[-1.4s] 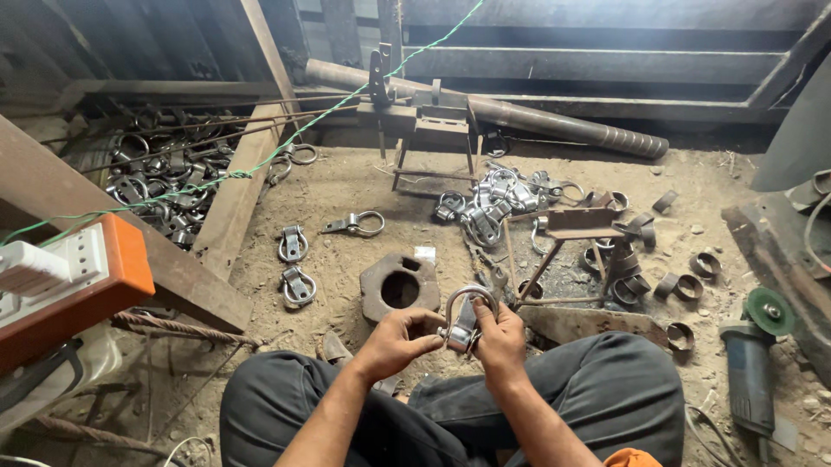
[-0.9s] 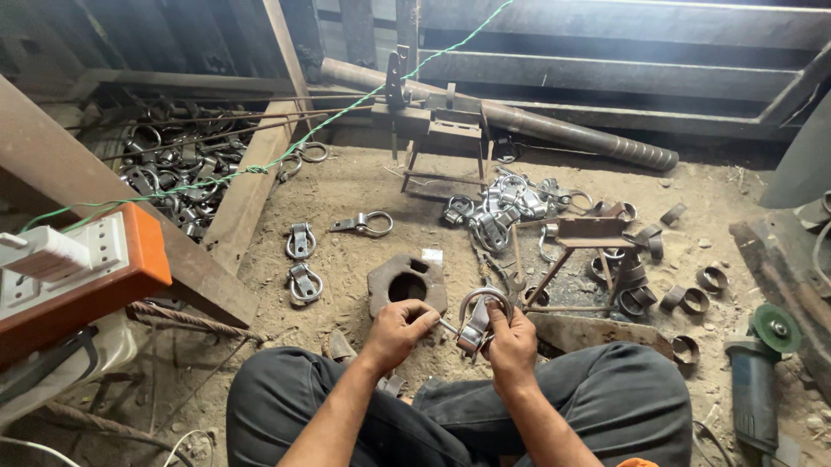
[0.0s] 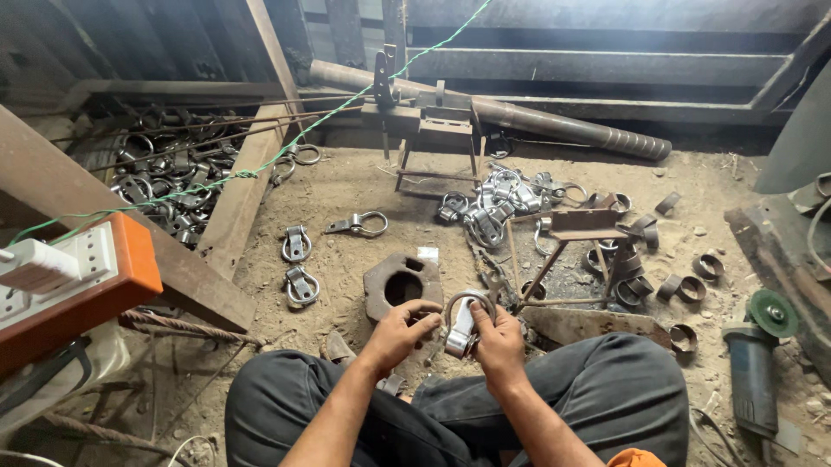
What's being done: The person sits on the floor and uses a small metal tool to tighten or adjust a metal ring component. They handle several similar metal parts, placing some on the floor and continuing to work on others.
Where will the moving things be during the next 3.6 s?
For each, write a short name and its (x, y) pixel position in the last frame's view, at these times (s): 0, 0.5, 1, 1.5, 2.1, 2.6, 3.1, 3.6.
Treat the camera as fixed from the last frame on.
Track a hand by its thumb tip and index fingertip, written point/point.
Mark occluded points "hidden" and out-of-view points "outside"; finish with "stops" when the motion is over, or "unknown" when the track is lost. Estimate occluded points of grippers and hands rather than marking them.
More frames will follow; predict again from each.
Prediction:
U-shaped metal shackle ring: (469, 307) (441, 316) (446, 312) (461, 307) (440, 329) (435, 346) (460, 344) (443, 349)
shiny folded metal strap: (460, 332) (441, 345) (441, 340) (427, 352) (405, 322) (407, 306) (453, 323) (437, 306)
small metal wrench: (493, 298) (476, 299) (482, 298) (496, 301) hidden hidden hidden hidden
left hand: (440, 321)/(442, 311) (447, 327)/(444, 308) (444, 323)/(440, 296) (442, 314)/(437, 302) (407, 303)/(400, 288) (414, 298)/(414, 287) (449, 338)/(451, 343) (437, 317)/(447, 318)
right hand: (476, 303)/(465, 308) (457, 313)/(451, 318) (460, 310)/(455, 309) (475, 305)/(469, 307) (443, 330)/(441, 324) (444, 326)/(438, 330) (464, 312)/(463, 301) (471, 331)/(484, 300)

